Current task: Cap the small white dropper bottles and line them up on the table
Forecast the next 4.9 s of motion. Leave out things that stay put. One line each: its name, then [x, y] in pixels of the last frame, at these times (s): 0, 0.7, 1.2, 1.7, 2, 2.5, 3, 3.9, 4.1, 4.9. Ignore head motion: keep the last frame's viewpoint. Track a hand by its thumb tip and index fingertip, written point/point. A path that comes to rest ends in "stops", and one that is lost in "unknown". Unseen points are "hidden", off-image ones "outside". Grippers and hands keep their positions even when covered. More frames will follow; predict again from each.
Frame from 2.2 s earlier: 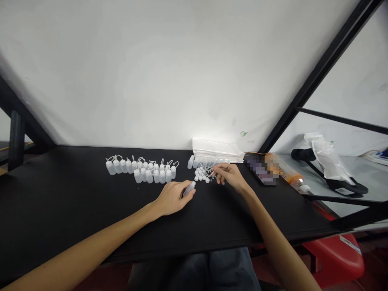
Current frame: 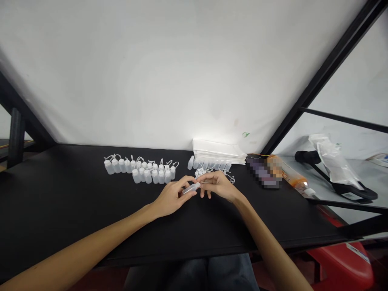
thin white tip-cover tether: [201, 186] hidden hidden hidden hidden hidden hidden hidden hidden [198, 176]
left hand: [196, 192]/[197, 183] [198, 194]/[194, 189] [195, 187]/[196, 190] [195, 187]/[195, 188] [194, 190]/[193, 190] [193, 192]/[194, 189] [191, 186]/[194, 181] [191, 190]/[200, 182] [191, 188]/[198, 181] [192, 182]/[195, 179]
right hand: [198, 186]/[194, 185] [198, 187]/[194, 188] [198, 189]/[195, 189] [195, 189]/[195, 188] [195, 187]/[196, 187] [196, 188]/[197, 187] [197, 183]/[195, 178] [198, 187]/[196, 186] [198, 185]/[196, 183] [204, 174]/[199, 171]

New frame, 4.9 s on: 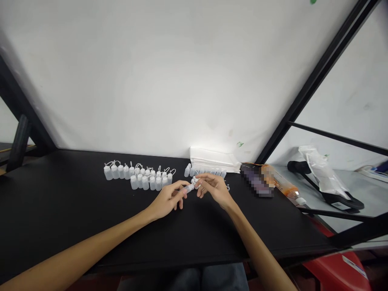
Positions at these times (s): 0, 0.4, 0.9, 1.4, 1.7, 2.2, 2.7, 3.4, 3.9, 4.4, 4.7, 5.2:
small white dropper bottle: [188, 188] [186, 185] [188, 190] [190, 196] stops
thin white tip-cover tether: [194, 183] [191, 180] [191, 185] [190, 190] [189, 190] [189, 189] stops
left hand: [188, 189]/[191, 186] [186, 186]/[191, 177] [190, 194]/[192, 184] [194, 202]/[193, 194] [194, 201]/[195, 201] [193, 197]/[194, 202] [193, 193]/[192, 203] [194, 196]/[195, 200] [194, 199]/[195, 199] stops
right hand: [199, 180]/[195, 179] [208, 178]/[206, 180] [205, 189]/[203, 191] [202, 191]/[201, 191] [199, 188]/[197, 188] [198, 190]/[193, 187] [199, 190]/[192, 187] [199, 192]/[195, 188] [199, 193]/[196, 190] [199, 194]/[196, 190] [196, 190]/[195, 192] [198, 179]/[195, 188]

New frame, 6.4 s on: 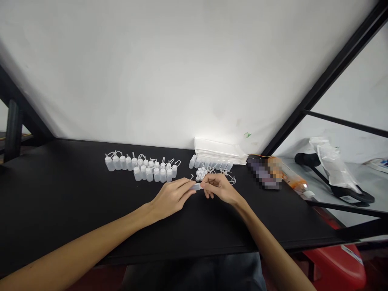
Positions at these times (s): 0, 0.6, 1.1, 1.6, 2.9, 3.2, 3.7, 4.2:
small white dropper bottle: [195, 187] [194, 185] [194, 184] [193, 183] [202, 201] [200, 198] [194, 186] [194, 185]
thin white tip-cover tether: [192, 178] [190, 176] [189, 175] [188, 174] [201, 186] [199, 186] [203, 177] [202, 176]
white needle-tip cap: [202, 186] [200, 184] [201, 183] [199, 182] [211, 204] [208, 200] [200, 183] [198, 181]
left hand: [194, 191]/[197, 185] [193, 189]/[196, 184] [192, 186]/[195, 182] [192, 185]/[195, 181] [203, 200]/[206, 203] [200, 199]/[204, 198] [198, 189]/[201, 180] [196, 187]/[201, 172]
right hand: [200, 185]/[205, 191] [198, 181]/[201, 189] [199, 182]/[200, 186] [199, 181]/[199, 186] [202, 179]/[197, 179] [198, 186]/[197, 185] [206, 179]/[205, 178] [206, 177]/[204, 177]

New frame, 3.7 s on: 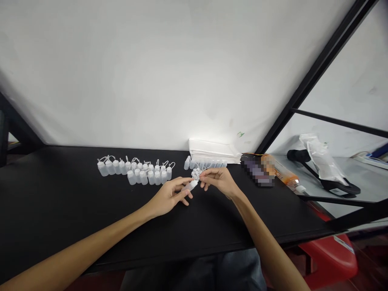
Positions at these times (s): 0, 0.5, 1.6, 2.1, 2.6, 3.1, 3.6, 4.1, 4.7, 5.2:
left hand: [193, 190]/[196, 181] [191, 187]/[196, 173] [191, 186]/[197, 178] [192, 186]/[196, 178] [191, 185]/[196, 177] [191, 186]/[196, 178] [191, 187]/[196, 179] [194, 187]/[199, 178] [193, 184]/[196, 169] [195, 188]/[197, 188]

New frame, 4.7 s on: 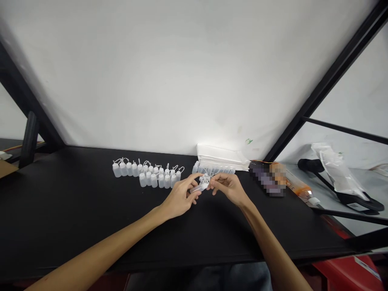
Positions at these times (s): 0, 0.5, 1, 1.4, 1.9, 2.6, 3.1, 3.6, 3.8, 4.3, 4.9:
small white dropper bottle: [198, 188] [201, 191] [201, 194] [168, 191] [126, 184] [137, 180] stops
thin white tip-cover tether: [206, 180] [206, 182] [202, 187] [170, 180] hidden hidden hidden hidden hidden hidden hidden
white needle-tip cap: [204, 185] [205, 188] [204, 192] [171, 187] [125, 180] [137, 175] stops
left hand: [202, 190]/[205, 175] [204, 193]/[206, 194] [203, 199]/[203, 196] [170, 192]/[169, 185] [133, 183]/[130, 180] [141, 182]/[137, 179] [144, 183]/[137, 182] unknown
right hand: [210, 182]/[210, 186] [211, 181]/[208, 185] [212, 178]/[209, 179] [220, 173]/[217, 175] [223, 173]/[221, 175] [223, 174]/[220, 176] [224, 174]/[220, 176] [226, 172]/[222, 173] [231, 169]/[228, 168] [239, 168]/[236, 168] [237, 168]/[236, 172]

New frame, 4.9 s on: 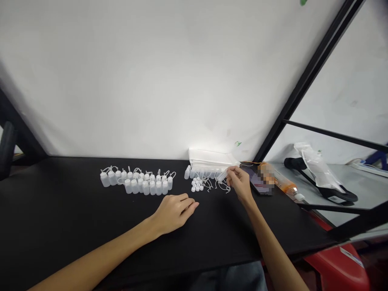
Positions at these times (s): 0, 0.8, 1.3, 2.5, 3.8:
small white dropper bottle: [222, 175] [191, 198] [193, 203] [189, 197] [188, 195]
thin white tip-cover tether: [227, 188] [227, 188] [222, 184] [211, 183] [197, 189]
left hand: [196, 202]/[195, 205] [191, 200]/[194, 198] [194, 206]/[197, 204] [194, 197]/[197, 199] [192, 196]/[195, 189]
right hand: [227, 169]/[226, 173] [227, 176]/[226, 177] [223, 181]/[222, 182] [212, 180]/[212, 182] [200, 188]/[196, 189]

